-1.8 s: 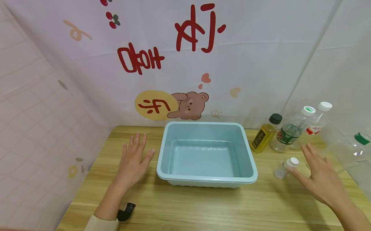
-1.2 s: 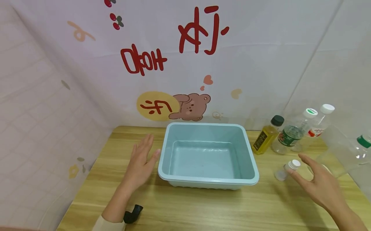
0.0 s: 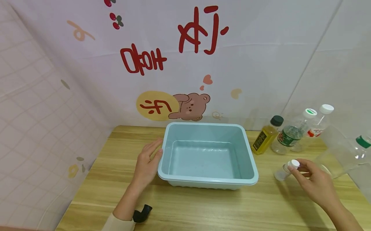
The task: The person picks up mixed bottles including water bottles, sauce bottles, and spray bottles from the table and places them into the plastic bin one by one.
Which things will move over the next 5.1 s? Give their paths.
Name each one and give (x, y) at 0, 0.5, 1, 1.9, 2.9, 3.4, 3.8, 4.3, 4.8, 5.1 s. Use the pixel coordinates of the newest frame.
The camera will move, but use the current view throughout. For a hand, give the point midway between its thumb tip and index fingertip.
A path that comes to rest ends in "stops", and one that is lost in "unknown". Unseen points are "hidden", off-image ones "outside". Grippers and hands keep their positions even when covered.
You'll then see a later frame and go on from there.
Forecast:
small clear bottle with white cap: (287, 170) (287, 170) (287, 169) (291, 156) (280, 140) (269, 133) (262, 128) (250, 123) (235, 117) (228, 116)
right hand: (292, 166) (293, 166) (294, 165) (300, 153) (291, 136) (279, 130) (271, 124) (259, 117) (243, 109) (234, 108)

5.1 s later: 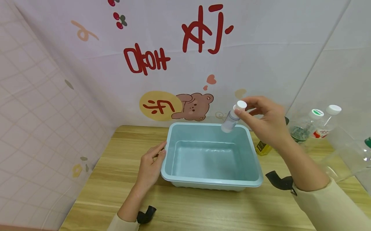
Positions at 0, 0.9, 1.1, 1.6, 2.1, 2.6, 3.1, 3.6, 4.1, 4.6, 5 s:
small clear bottle with white cap: (233, 117) (208, 116) (203, 116) (194, 120) (186, 133) (184, 141) (184, 146) stops
right hand: (239, 109) (209, 108) (204, 109) (193, 115) (184, 129) (182, 139) (184, 143) (185, 137) (191, 134) (203, 129) (216, 128)

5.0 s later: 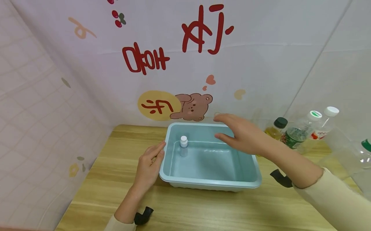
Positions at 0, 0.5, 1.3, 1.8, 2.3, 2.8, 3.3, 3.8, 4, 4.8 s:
yellow oil bottle with dark cap: (273, 133) (273, 133) (273, 133) (273, 133) (273, 133) (271, 137) (271, 138) (271, 140) (272, 140) (278, 134)
right hand: (216, 129) (235, 125) (265, 119) (273, 119) (277, 120) (279, 122) (279, 125) (279, 126) (280, 126) (289, 119)

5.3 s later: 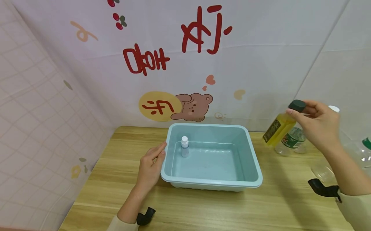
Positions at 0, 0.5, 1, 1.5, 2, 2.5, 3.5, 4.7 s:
yellow oil bottle with dark cap: (283, 124) (284, 118) (281, 111) (275, 108) (265, 106) (250, 105) (220, 115) (206, 131)
right hand: (294, 109) (296, 100) (293, 89) (287, 86) (275, 84) (256, 80) (221, 96) (204, 119)

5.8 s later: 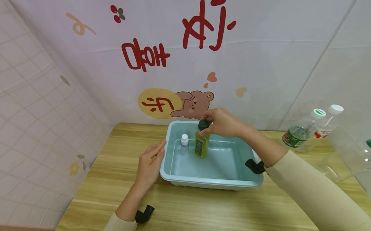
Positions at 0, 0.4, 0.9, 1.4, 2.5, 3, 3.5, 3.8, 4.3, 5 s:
right hand: (202, 130) (202, 128) (209, 120) (227, 114) (279, 109) (296, 109) (311, 107) (316, 107) (317, 110) (314, 116)

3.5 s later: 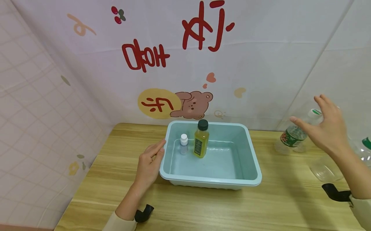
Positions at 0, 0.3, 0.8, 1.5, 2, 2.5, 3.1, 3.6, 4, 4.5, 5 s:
clear water bottle with green label: (295, 134) (295, 134) (295, 134) (296, 134) (297, 133) (302, 134) (301, 126) (298, 120) (293, 118) (286, 120) (272, 116)
right hand: (308, 107) (313, 107) (314, 110) (312, 116) (316, 113) (317, 108) (320, 99) (319, 93) (313, 89) (310, 84) (294, 80)

